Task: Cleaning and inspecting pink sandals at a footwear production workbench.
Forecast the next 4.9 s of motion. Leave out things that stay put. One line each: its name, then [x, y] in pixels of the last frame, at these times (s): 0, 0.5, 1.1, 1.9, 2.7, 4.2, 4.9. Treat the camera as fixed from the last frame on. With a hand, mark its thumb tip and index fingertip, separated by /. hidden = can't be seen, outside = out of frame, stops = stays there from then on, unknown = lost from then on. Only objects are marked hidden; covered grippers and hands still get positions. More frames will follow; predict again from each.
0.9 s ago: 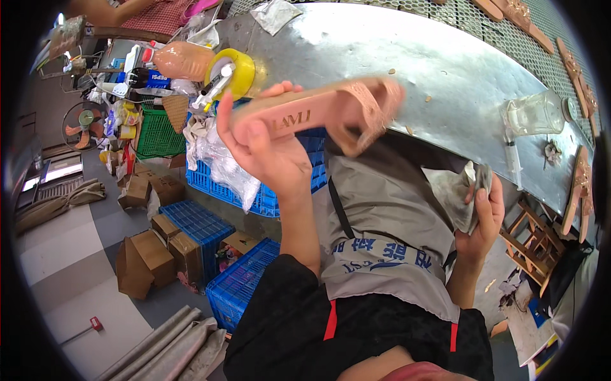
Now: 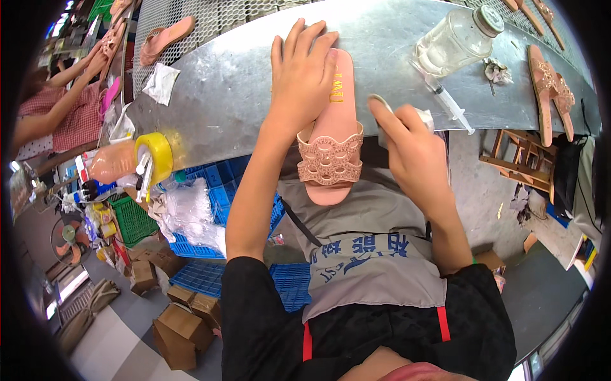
pink sandal with cutout strap: [332, 129] [341, 124] [355, 122] [354, 121] [357, 123] [361, 120] [363, 123]
stained wiping cloth: [406, 116] [398, 92] [407, 90] [401, 79] [401, 84] [404, 87] [409, 88]
left hand: [331, 54]/[333, 37] [332, 56]/[327, 35] [337, 70]/[331, 45] [339, 61]/[334, 40] [339, 62]/[333, 43] stops
right hand: [388, 134]/[374, 104] [377, 116]/[354, 87] [389, 115]/[365, 83] [389, 105]/[362, 75] [393, 114]/[367, 82] [391, 116]/[361, 81] [396, 117]/[368, 84]

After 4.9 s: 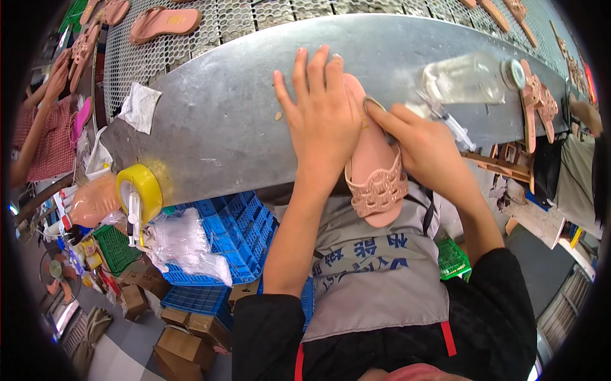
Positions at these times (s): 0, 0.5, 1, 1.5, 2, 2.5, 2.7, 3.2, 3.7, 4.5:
pink sandal with cutout strap: [370, 152] [363, 151] [355, 147] [369, 161] [362, 160] [352, 155] [349, 149] [359, 141] outside outside
stained wiping cloth: [411, 110] [411, 162] [386, 203] [390, 222] [391, 195] [390, 194] [388, 189] [388, 191] [393, 186] [351, 85]
pink sandal with cutout strap: [548, 111] [548, 111] [548, 111] [548, 111] [548, 111] [548, 111] [548, 111] [548, 111] [548, 111] [535, 94]
left hand: [341, 87]/[337, 60] [327, 86]/[324, 64] [304, 71]/[314, 56] [340, 187]/[342, 164] [355, 195]/[333, 143] [357, 195]/[316, 148] [352, 189]/[315, 141] [358, 174]/[332, 127] [364, 71]/[337, 21] [361, 228]/[370, 222]
right hand: [396, 140]/[369, 108] [435, 180]/[432, 155] [378, 229]/[368, 209] [383, 244]/[376, 219] [364, 243]/[375, 221] [366, 241]/[380, 220] [364, 234]/[376, 214] [400, 215]/[401, 195] [393, 212]/[397, 194] [521, 87]/[539, 90]

